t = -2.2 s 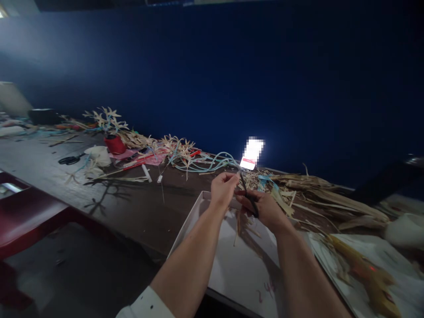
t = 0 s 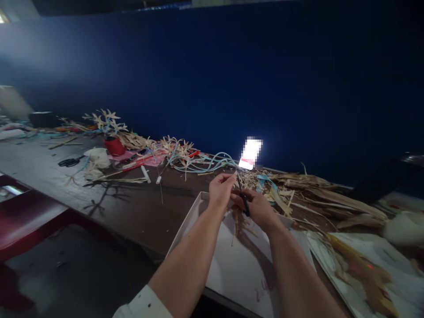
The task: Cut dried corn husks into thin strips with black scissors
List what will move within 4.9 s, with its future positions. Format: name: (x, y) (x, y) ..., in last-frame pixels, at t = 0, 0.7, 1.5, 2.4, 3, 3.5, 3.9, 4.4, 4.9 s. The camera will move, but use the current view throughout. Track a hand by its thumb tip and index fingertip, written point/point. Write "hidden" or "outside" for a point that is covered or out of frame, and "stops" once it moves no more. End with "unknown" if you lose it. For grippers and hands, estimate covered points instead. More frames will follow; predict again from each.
black scissors: (243, 196) (242, 194) hidden (276, 185) (270, 182) (274, 183) (268, 182) (258, 185) (249, 192)
small dried corn husk strip: (235, 182) (234, 181) (253, 185) (254, 186) (244, 179) (251, 185) (245, 179) (242, 179) (239, 179)
left hand: (236, 176)/(235, 178) (236, 176)/(235, 178) (255, 187)/(253, 189) (254, 187)/(251, 189) (240, 176)/(239, 177) (252, 185)/(250, 186) (245, 179)/(243, 182) (242, 177)/(242, 178) (239, 176)/(239, 176)

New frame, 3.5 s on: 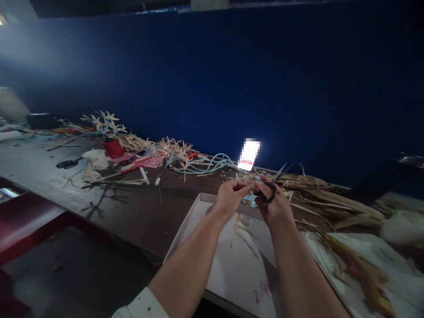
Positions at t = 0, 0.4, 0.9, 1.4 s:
black scissors: (272, 184) (267, 182) (257, 186) (248, 193)
small dried corn husk strip: (250, 185) (244, 180) (241, 180) (238, 180)
left hand: (251, 186)/(249, 187) (244, 180)/(242, 183) (241, 178)/(241, 179) (238, 177)/(238, 177)
right hand: (258, 182)/(261, 175) (252, 184)/(255, 176) (243, 190)/(243, 180) (241, 195)/(236, 192)

